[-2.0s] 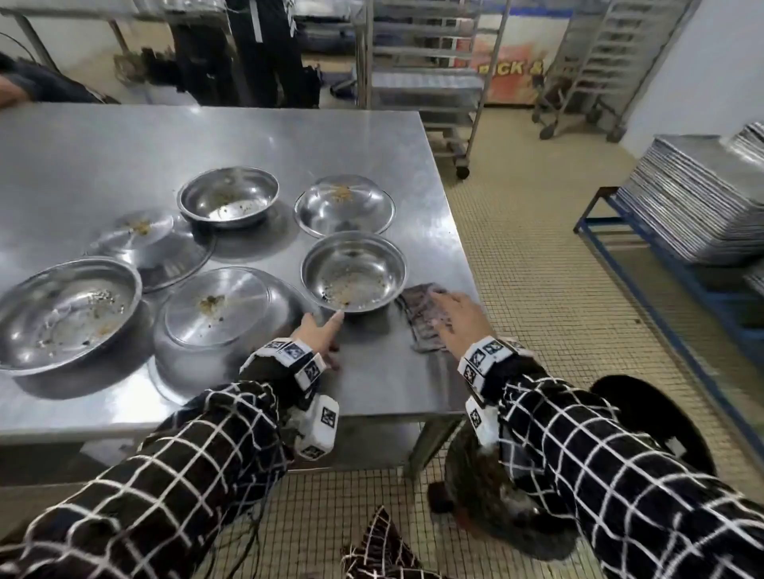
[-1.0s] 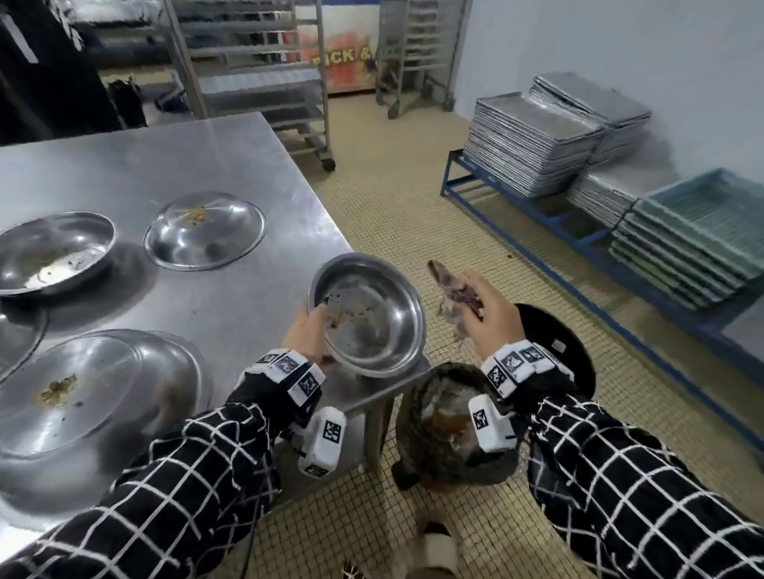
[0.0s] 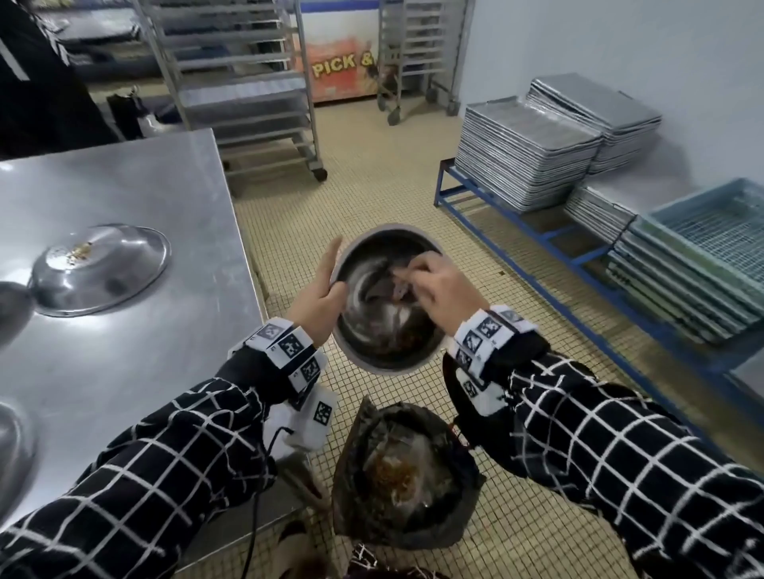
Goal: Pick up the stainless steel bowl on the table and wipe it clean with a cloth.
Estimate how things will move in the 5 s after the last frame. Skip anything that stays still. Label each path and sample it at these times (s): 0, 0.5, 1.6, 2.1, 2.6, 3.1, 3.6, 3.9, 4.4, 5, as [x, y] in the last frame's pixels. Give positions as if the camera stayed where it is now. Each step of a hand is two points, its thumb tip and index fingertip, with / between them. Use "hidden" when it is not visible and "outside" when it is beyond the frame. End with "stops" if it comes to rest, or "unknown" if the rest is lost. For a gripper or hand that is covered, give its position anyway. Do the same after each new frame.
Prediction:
small stainless steel bowl: [389, 298] [410, 270] [383, 252] [382, 223] [373, 250] [377, 291] [367, 249] [337, 262] [344, 261] [354, 267]
grey-brown cloth: [390, 284] [393, 302] [388, 305] [370, 269] [411, 270] [425, 236] [438, 256] [415, 286] [359, 300] [411, 249]
left hand: [348, 280]/[342, 232] [378, 249]/[373, 210] [352, 226]/[357, 198] [337, 203]/[338, 168] [334, 216]/[343, 201] [333, 238]/[351, 247] [342, 278]/[331, 251] [299, 262]/[292, 243] [294, 242]/[299, 224] [305, 237]/[321, 238]
right hand: [411, 285]/[398, 272] [402, 307]/[395, 300] [384, 305]/[374, 302] [358, 303]/[353, 270] [391, 298]/[384, 278] [413, 243]/[422, 223] [427, 253]/[426, 260] [418, 273]/[412, 266] [345, 327]/[333, 298] [390, 278]/[406, 240]

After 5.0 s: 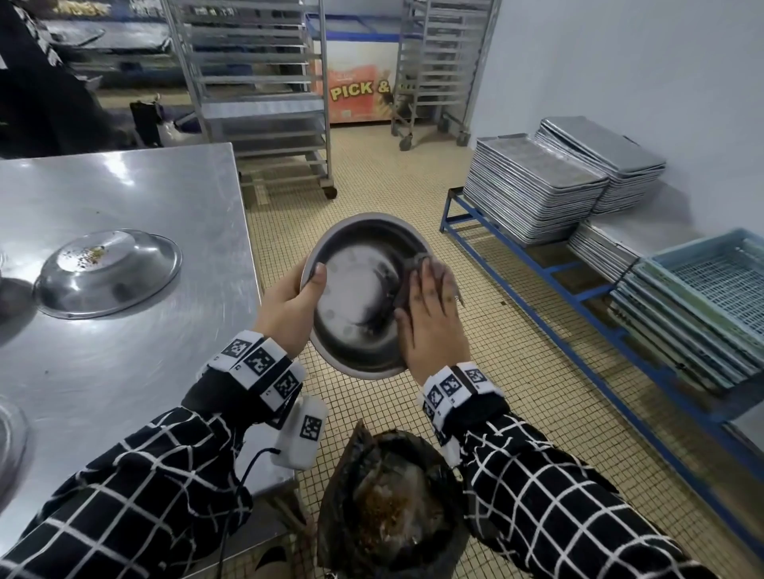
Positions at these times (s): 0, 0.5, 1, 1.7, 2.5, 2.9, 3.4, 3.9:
small stainless steel bowl: [368, 296] [360, 307] [348, 276] [338, 298] [359, 319] [366, 332] [339, 292] [344, 319]
grey-brown cloth: [424, 281] [420, 271] [418, 294] [350, 342] [403, 291] [422, 288] [419, 305] [353, 351]
left hand: [321, 263]/[336, 265] [323, 280]/[317, 252] [308, 297]/[302, 272] [296, 276]/[297, 253] [315, 287]/[330, 292] [332, 297]/[323, 278] [303, 291]/[299, 263] [306, 287]/[314, 271]
right hand: [400, 308]/[418, 271] [415, 272]/[418, 278] [421, 290]/[413, 298] [332, 371]/[326, 333] [393, 309]/[420, 271] [413, 297]/[418, 301] [413, 300]/[414, 301] [347, 373]/[348, 337]

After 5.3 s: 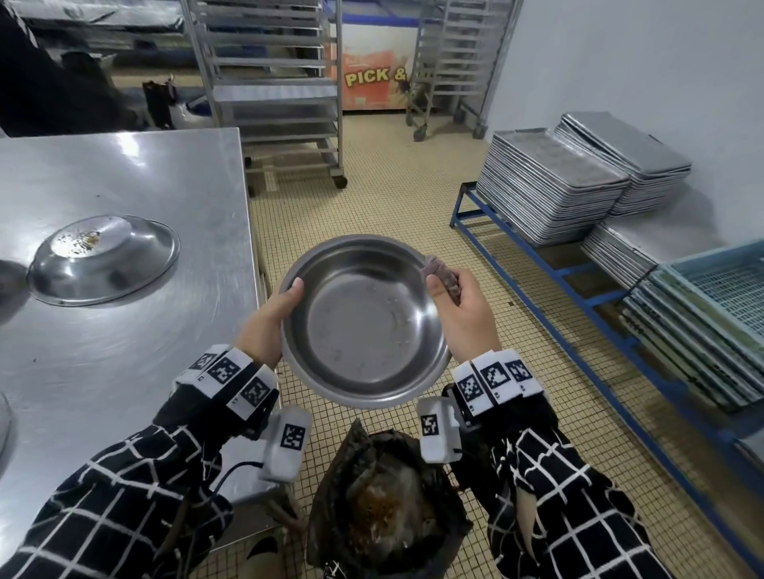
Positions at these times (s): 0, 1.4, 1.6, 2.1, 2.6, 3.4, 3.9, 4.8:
small stainless steel bowl: [365, 321] [335, 311] [329, 284] [327, 296] [306, 267] [311, 305] [352, 362] [352, 302]
grey-brown cloth: [441, 276] [422, 269] [422, 270] [412, 246] [377, 335] [321, 357] [394, 319] [400, 294]
left hand: [302, 280]/[326, 287] [269, 270]/[284, 290] [261, 275]/[280, 280] [267, 270]/[294, 277] [249, 262]/[256, 252] [252, 279]/[266, 273] [307, 318]/[316, 323] [294, 282]/[317, 285]
right hand: [432, 276]/[433, 282] [406, 274]/[410, 277] [405, 271]/[410, 273] [396, 257]/[394, 251] [379, 311]/[371, 309] [313, 384]/[317, 353] [386, 332]/[370, 316] [402, 307]/[416, 267]

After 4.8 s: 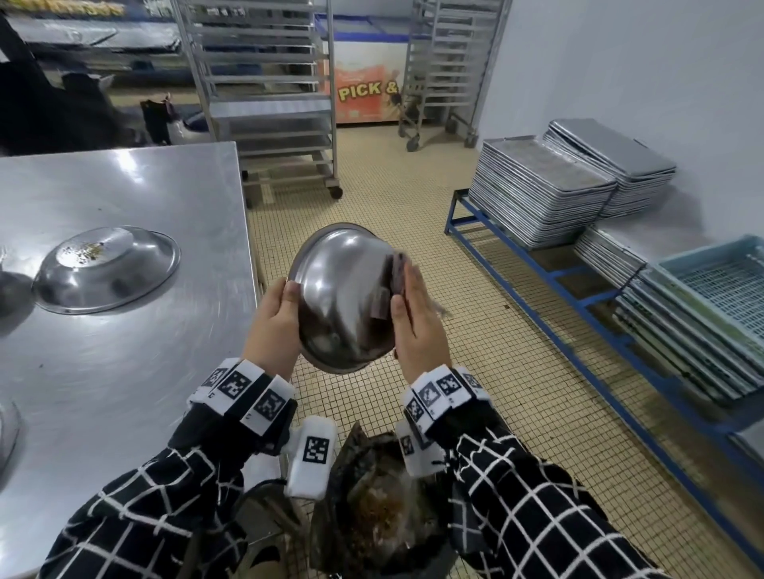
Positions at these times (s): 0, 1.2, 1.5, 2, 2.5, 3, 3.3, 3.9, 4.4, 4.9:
small stainless steel bowl: [346, 297] [339, 324] [333, 327] [350, 340] [350, 372] [346, 344] [350, 334] [359, 346] [360, 377] [352, 342]
grey-brown cloth: [392, 289] [390, 273] [387, 304] [421, 319] [387, 306] [400, 304] [405, 314] [432, 320] [384, 315] [400, 295]
left hand: [292, 280]/[313, 282] [301, 294]/[317, 306] [298, 299]/[307, 319] [289, 308]/[308, 319] [319, 331]/[326, 346] [315, 311]/[325, 329] [315, 311]/[323, 330] [295, 316]/[319, 324] [327, 331]/[335, 343] [319, 309]/[329, 325]
right hand: [393, 302]/[406, 263] [361, 292]/[371, 258] [351, 325]/[368, 284] [424, 315]/[412, 309] [385, 310]/[380, 307] [375, 327]/[383, 292] [376, 340]/[386, 308] [431, 317]/[426, 307] [390, 312]/[385, 308] [369, 313]/[374, 285]

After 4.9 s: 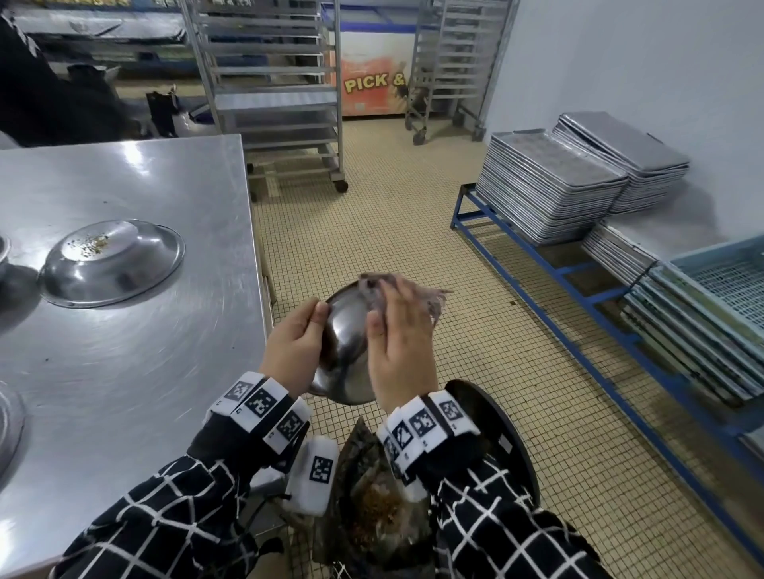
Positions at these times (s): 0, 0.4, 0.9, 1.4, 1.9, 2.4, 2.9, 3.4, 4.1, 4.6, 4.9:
small stainless steel bowl: [357, 340] [360, 335] [374, 333] [369, 361] [355, 331] [355, 333] [377, 354] [362, 357] [349, 329] [193, 337] [137, 350]
grey-brown cloth: [406, 294] [415, 297] [450, 324] [404, 284] [409, 283] [406, 283] [440, 309] [406, 302] [392, 340] [258, 400] [210, 399]
left hand: [323, 306]/[333, 323] [327, 301]/[336, 321] [309, 302]/[323, 309] [328, 317]/[338, 332] [309, 305]/[325, 323] [317, 307]/[328, 324] [330, 322]/[340, 315] [331, 307]/[342, 322] [302, 312]/[306, 339] [119, 369]/[95, 324] [59, 400]/[23, 354]
right hand: [374, 311]/[380, 283] [377, 322]/[389, 283] [450, 320]/[440, 315] [413, 293]/[409, 284] [411, 298]/[406, 284] [401, 295]/[405, 271] [441, 311]/[428, 311] [398, 323]/[402, 289] [406, 304]/[392, 309] [248, 365]/[249, 348] [196, 363]/[199, 342]

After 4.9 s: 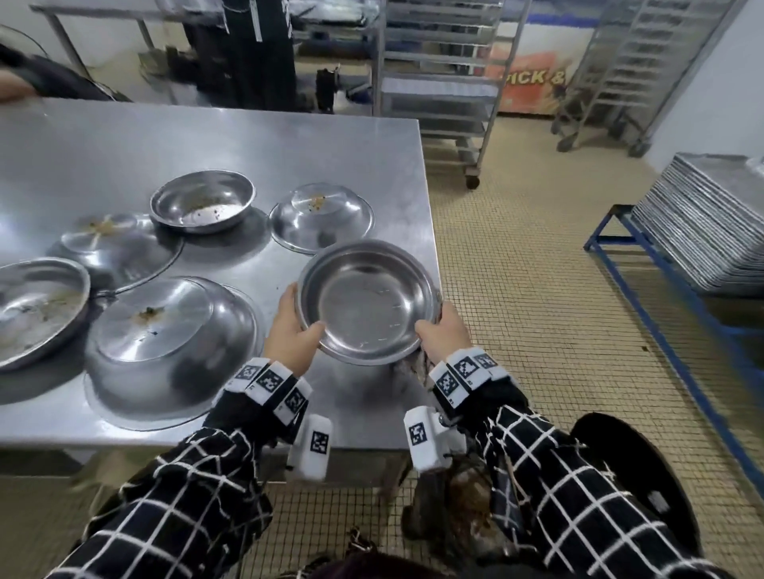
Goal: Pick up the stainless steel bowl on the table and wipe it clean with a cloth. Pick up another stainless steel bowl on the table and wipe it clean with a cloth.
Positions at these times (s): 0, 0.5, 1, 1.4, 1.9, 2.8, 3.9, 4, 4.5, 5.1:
small stainless steel bowl: [368, 302] [340, 311] [328, 312] stops
grey-brown cloth: [421, 362] [399, 322] [398, 269] [304, 239] [240, 219] [263, 191] [639, 373] [647, 363] [572, 295] [690, 305]
shallow stainless steel bowl: [203, 201] [203, 201] [203, 201] [203, 201] [198, 197] [230, 145] [553, 299] [554, 307] [586, 332] [680, 304]
left hand: [321, 326]/[301, 283] [306, 334]/[289, 307] [284, 307]/[258, 281] [187, 241]/[168, 223] [156, 212]/[141, 203] [177, 150]/[176, 140] [518, 250]/[508, 254] [534, 253]/[519, 254] [563, 277]/[574, 260] [659, 261]/[673, 239]
right hand: [418, 327]/[418, 309] [382, 321]/[391, 300] [385, 283]/[390, 255] [303, 218]/[292, 203] [240, 200]/[241, 204] [263, 157]/[278, 152] [676, 354]/[674, 334] [659, 347]/[679, 326] [579, 309]/[579, 296] [706, 324]/[698, 308]

